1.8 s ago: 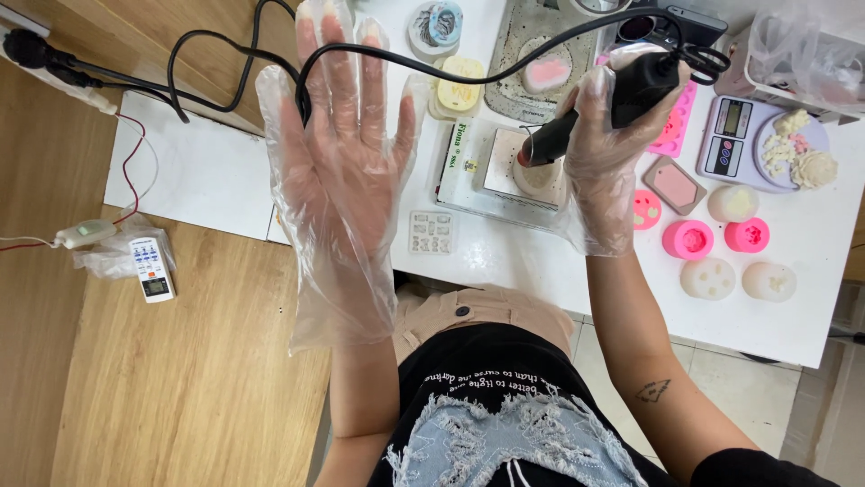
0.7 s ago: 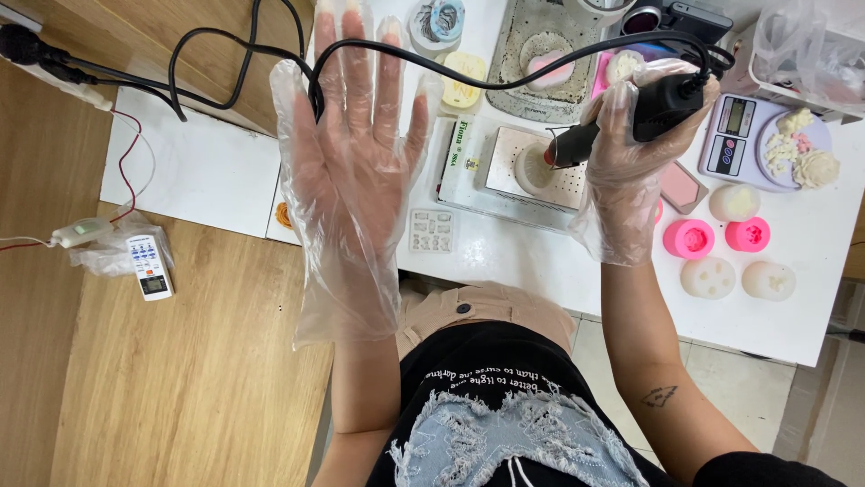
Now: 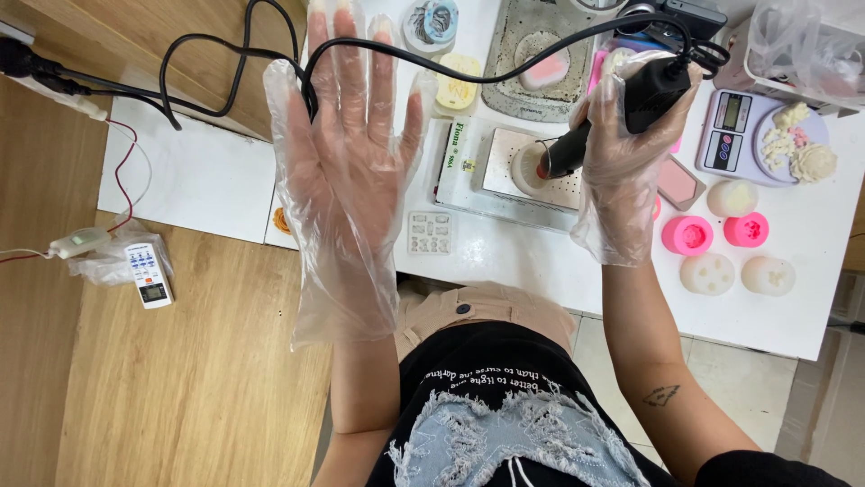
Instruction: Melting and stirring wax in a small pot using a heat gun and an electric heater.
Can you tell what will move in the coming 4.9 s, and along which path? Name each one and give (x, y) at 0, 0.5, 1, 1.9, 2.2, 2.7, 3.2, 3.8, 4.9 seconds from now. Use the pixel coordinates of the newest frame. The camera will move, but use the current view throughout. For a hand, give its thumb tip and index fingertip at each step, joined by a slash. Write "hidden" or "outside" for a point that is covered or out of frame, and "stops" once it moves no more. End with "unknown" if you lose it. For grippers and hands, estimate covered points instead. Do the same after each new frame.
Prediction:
black heat gun with red nozzle: (618, 114) (616, 111) (620, 115) (612, 138) (613, 142) (611, 143) (306, 331) (220, 296) (192, 292)
long gold stirring spoon: hidden hidden hidden hidden hidden hidden (374, 155) (374, 155) (338, 153)
left hand: (280, 100)/(319, 34) (270, 93)/(312, 31) (286, 89)/(325, 27) (279, 88)/(324, 26) (279, 89)/(324, 29) (279, 133)/(318, 52) (252, 349)/(268, 266) (240, 298)/(182, 269) (362, 230)/(384, 227)
right hand: (607, 76)/(637, 71) (596, 78)/(641, 55) (607, 80)/(635, 78) (593, 118)/(673, 92) (598, 123)/(693, 110) (597, 121)/(641, 92) (313, 407)/(284, 469) (319, 253)/(320, 229) (331, 145)/(348, 144)

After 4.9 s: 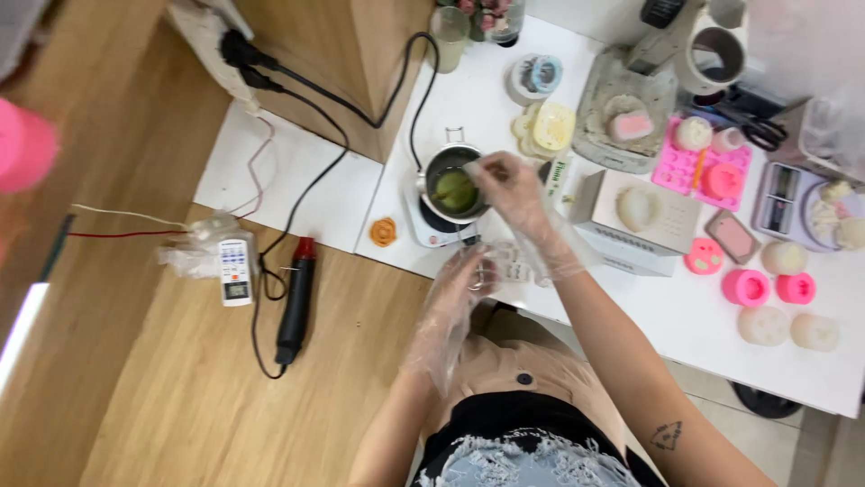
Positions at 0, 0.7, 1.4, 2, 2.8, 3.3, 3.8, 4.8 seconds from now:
small steel melting pot: (456, 184) (474, 177) (569, 180) (606, 177) (613, 179) stops
long gold stirring spoon: (465, 176) (567, 142) (652, 144) (676, 147) (685, 151) (683, 152) (689, 152) (682, 154)
left hand: (485, 248)/(495, 249) (498, 231)/(499, 268) (608, 253)/(579, 284) (641, 251)/(618, 275) stops
right hand: (475, 167)/(481, 168) (612, 123)/(588, 133) (725, 111)/(694, 131) (753, 119)/(722, 134) (753, 130)/(719, 144) (753, 131)/(721, 144) (762, 131)/(725, 145) (754, 133)/(722, 147)

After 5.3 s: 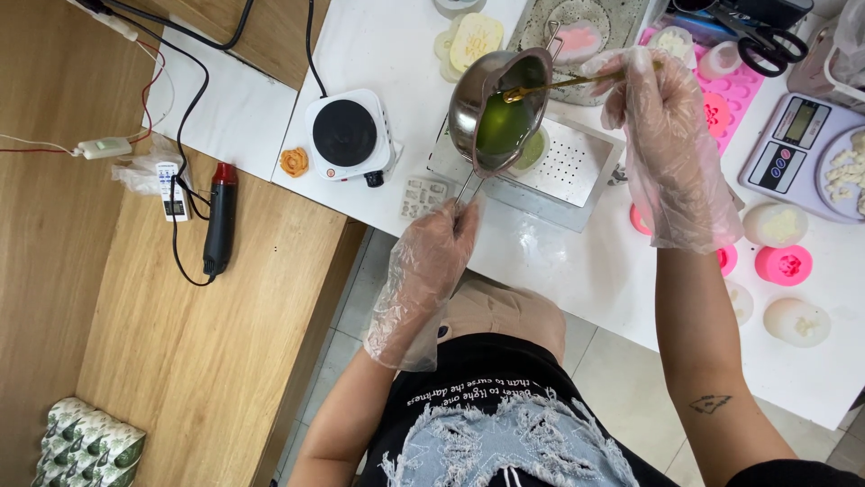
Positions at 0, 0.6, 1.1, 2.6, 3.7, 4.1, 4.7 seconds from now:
right hand: (637, 53)/(603, 73) (640, 55)/(606, 74) (645, 54)/(610, 72) (649, 54)/(614, 72) (654, 54)/(619, 78) (661, 55)/(629, 78) (663, 56)/(636, 85)

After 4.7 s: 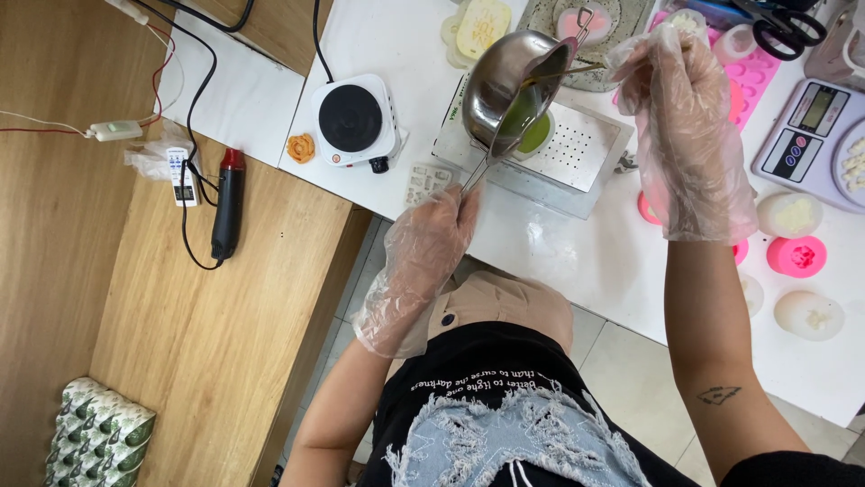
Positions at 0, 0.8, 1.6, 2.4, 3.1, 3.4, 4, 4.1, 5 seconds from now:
small steel melting pot: (515, 95) (521, 93) (526, 93) (546, 96) (557, 110) (560, 115) (555, 113) (552, 112) (530, 112)
long gold stirring spoon: (588, 69) (595, 74) (598, 84) (644, 80) (622, 97) (621, 109) (609, 118) (599, 131) (607, 117)
right hand: (668, 37)/(640, 68) (675, 43)/(642, 75) (681, 50)/(646, 84) (716, 61)/(668, 84) (677, 89)/(637, 94) (666, 95)/(626, 104) (667, 108)/(628, 117) (671, 111)/(632, 122) (672, 107)/(629, 109)

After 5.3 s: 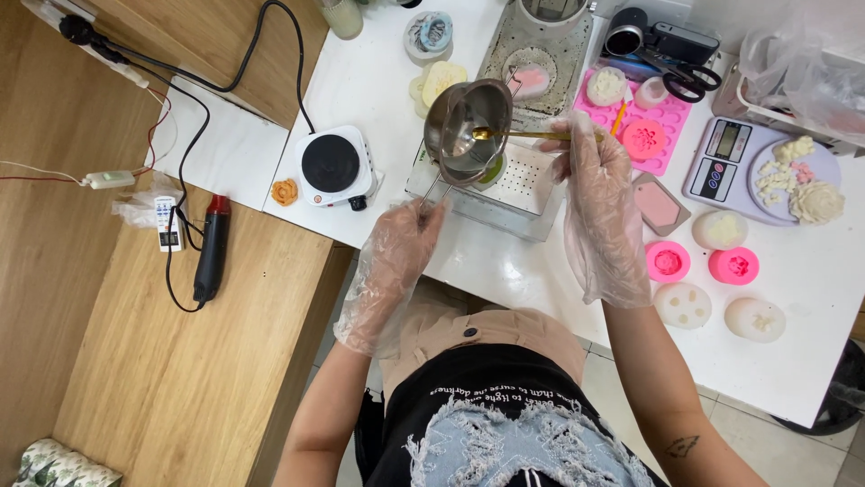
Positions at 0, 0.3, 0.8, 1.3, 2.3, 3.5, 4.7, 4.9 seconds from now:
black heat gun with red nozzle: (211, 249) (211, 249) (211, 249) (211, 249) (211, 249) (217, 234) (147, 253) (142, 257)
small steel melting pot: (468, 130) (461, 128) (458, 129) (449, 132) (279, 152) (259, 138) (180, 149) (166, 154)
long gold stirring spoon: (532, 134) (496, 141) (446, 159) (443, 160) (290, 180) (269, 165) (261, 162) (262, 166)
left hand: (445, 205)/(430, 219) (448, 206)/(435, 226) (452, 221)/(444, 228) (447, 222)/(443, 222) (289, 214)/(328, 241) (224, 212)/(258, 212) (292, 175)/(305, 189) (296, 178)/(309, 196)
right hand: (581, 126)/(553, 131) (532, 152)/(511, 146) (450, 218)/(447, 175) (436, 222)/(427, 197) (304, 270)/(333, 246) (212, 257)/(182, 249) (35, 310)/outside (35, 318)/outside

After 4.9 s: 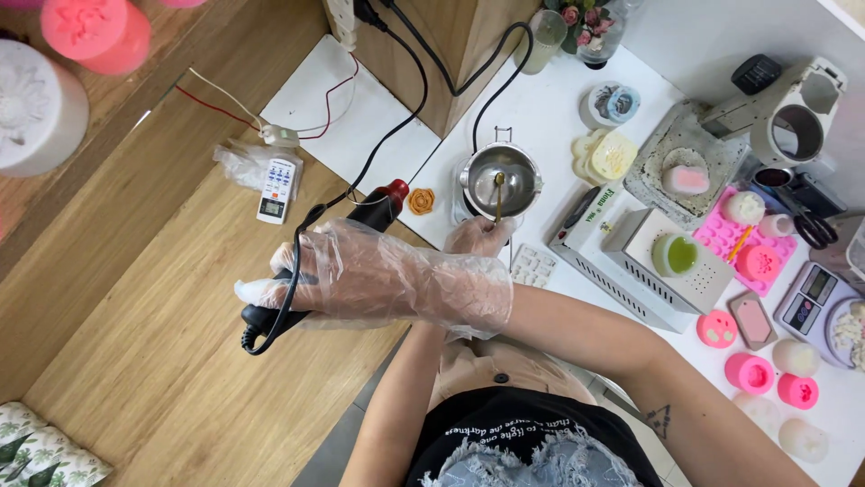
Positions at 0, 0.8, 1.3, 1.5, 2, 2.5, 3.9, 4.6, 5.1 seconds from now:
black heat gun with red nozzle: (328, 257) (501, 123) (561, 111) (561, 121) (554, 126) (536, 138) (717, 137) outside outside
small steel melting pot: (500, 181) (561, 211) (561, 211) (561, 211) (561, 211) (563, 199) (816, 270) outside outside
long gold stirring spoon: (499, 202) (511, 210) (520, 217) (527, 219) (517, 219) (515, 212) (647, 237) (788, 258) (836, 258)
left hand: (508, 220)/(496, 237) (494, 233)/(490, 240) (496, 227)/(485, 246) (506, 222)/(499, 239) (499, 209)/(489, 232) (504, 213)/(503, 232) (613, 233)/(590, 257) (742, 251)/(692, 268) (754, 257)/(700, 278)
right hand: (296, 324)/(243, 281) (495, 138)/(504, 99) (599, 67)/(605, 42) (599, 83)/(596, 72) (588, 91)/(581, 81) (554, 108)/(551, 86) outside/(790, 132) outside outside

